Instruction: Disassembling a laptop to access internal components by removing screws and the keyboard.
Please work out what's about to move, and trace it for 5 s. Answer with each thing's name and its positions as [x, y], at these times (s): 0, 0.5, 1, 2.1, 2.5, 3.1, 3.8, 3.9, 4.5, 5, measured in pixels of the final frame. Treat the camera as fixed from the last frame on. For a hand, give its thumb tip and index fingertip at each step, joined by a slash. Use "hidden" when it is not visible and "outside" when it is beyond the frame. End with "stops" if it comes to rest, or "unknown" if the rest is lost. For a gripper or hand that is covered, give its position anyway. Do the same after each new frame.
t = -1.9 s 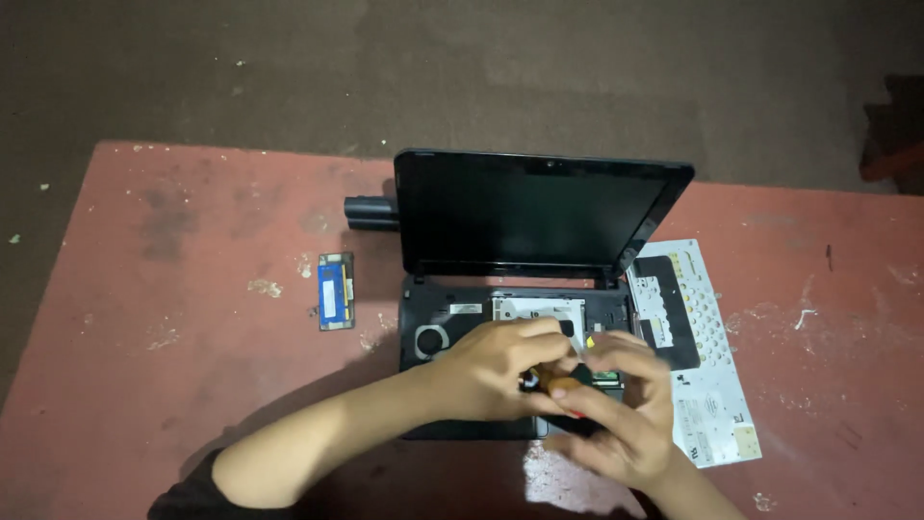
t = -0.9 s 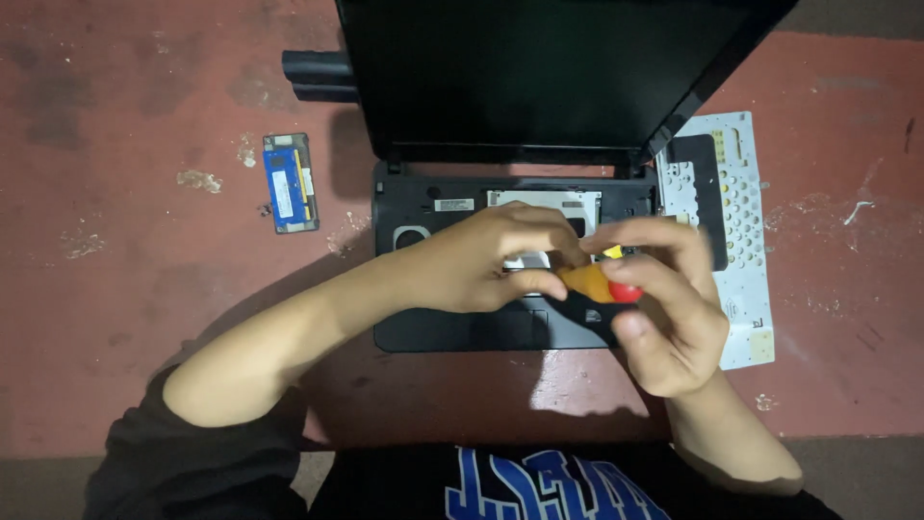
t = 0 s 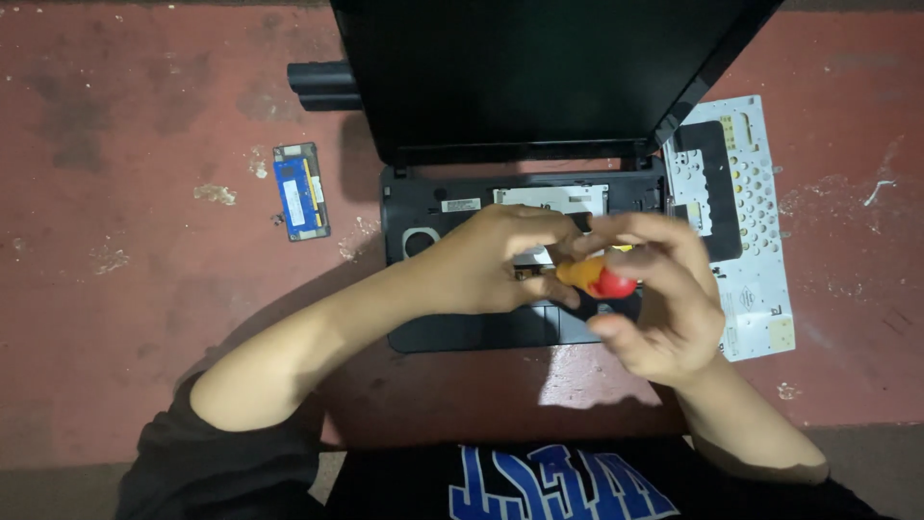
yellow screwdriver with red cap: [583, 274] [584, 278] [596, 266] [504, 284] [514, 244] [606, 367] [622, 301] [578, 280] [482, 307] [443, 282]
left hand: [580, 313]/[581, 271] [579, 316]/[581, 271] [575, 289]/[582, 265] [528, 284]/[542, 246] [546, 263]/[545, 236] [606, 376]/[619, 347] [439, 318]/[442, 279] [439, 316]/[433, 277] [425, 306]/[423, 291] [414, 300]/[421, 287]
right hand: [596, 316]/[609, 263] [592, 315]/[610, 272] [634, 291]/[672, 262] [731, 282]/[728, 265] [737, 296]/[722, 265] [736, 412]/[787, 368] [609, 322]/[700, 312] [577, 295]/[639, 280] [469, 328]/[481, 309] [447, 304]/[446, 276]

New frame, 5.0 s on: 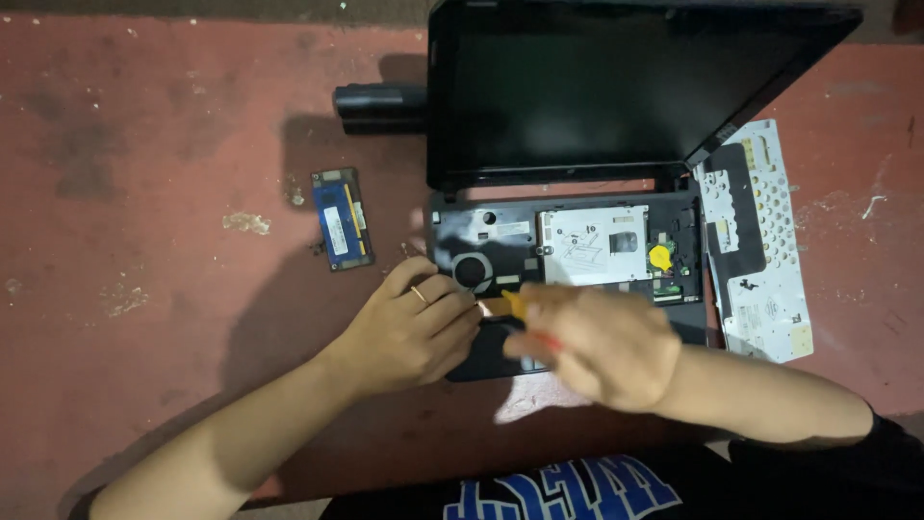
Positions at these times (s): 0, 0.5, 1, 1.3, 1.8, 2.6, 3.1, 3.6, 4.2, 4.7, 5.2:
yellow screwdriver with red cap: [523, 311] [527, 312] [563, 288] [555, 296] [510, 288] [522, 282] [537, 313] [532, 298] [525, 278] [552, 292] [545, 317]
left hand: [482, 328]/[481, 313] [480, 318]/[476, 312] [485, 328]/[492, 280] [488, 327]/[493, 286] [468, 271]/[485, 258] [546, 302]/[544, 295] [518, 315]/[555, 319] [545, 312]/[538, 302] [553, 289]/[503, 268] [559, 325]/[539, 289] [556, 345]/[538, 302]
right hand: [525, 333]/[530, 305] [551, 348]/[530, 343] [596, 314]/[583, 329] [562, 329]/[570, 333] [533, 330]/[511, 306] [581, 354]/[549, 284] [557, 337]/[535, 320] [558, 331]/[481, 318] [516, 303]/[530, 267] [557, 345]/[543, 260] [585, 334]/[538, 281]

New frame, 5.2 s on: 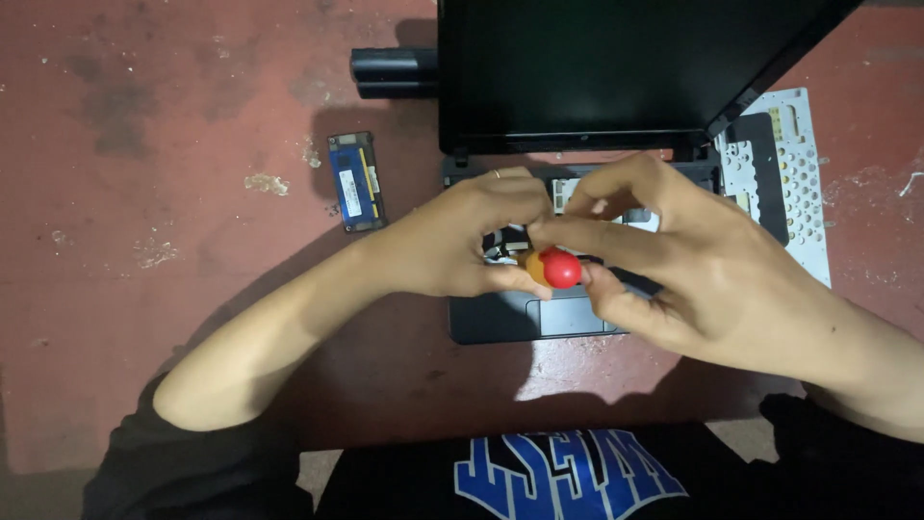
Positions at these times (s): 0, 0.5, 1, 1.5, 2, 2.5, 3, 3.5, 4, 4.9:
yellow screwdriver with red cap: [547, 267] [574, 242] [557, 229] [557, 234] [556, 252] [567, 230] [558, 235] [570, 238] [572, 249] [571, 237]
left hand: [558, 296]/[543, 256] [554, 259]/[561, 240] [546, 257]/[561, 235] [543, 265]/[552, 242] [547, 278]/[558, 247] [546, 278]/[553, 248] [547, 263]/[563, 233] [554, 268]/[564, 239] stops
right hand: [584, 281]/[540, 228] [577, 257]/[541, 233] [582, 249]/[549, 205] [574, 287]/[539, 209] [562, 285]/[534, 224] [558, 288]/[526, 243] [548, 290]/[527, 211] [620, 271]/[595, 207] [598, 264]/[602, 200] [580, 268]/[583, 206]

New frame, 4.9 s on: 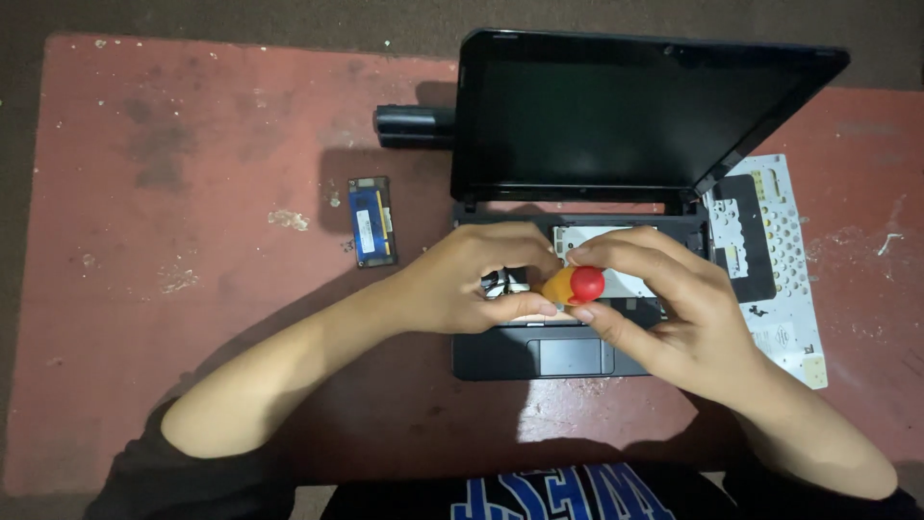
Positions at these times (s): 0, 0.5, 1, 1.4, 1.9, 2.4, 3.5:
yellow screwdriver with red cap: [569, 285] [565, 281] [561, 280] [558, 284] [563, 303] [598, 309] [589, 321]
left hand: [556, 314]/[561, 288] [553, 308]/[557, 287] [552, 311]/[554, 287] [546, 310]/[549, 286] [554, 316]/[553, 289] [497, 308]/[506, 292] [498, 290]/[517, 289]
right hand: [577, 314]/[580, 257] [571, 309]/[574, 254] [568, 304]/[569, 253] [562, 308]/[565, 256] [557, 322]/[561, 282] [599, 331]/[620, 292] [587, 344]/[616, 312]

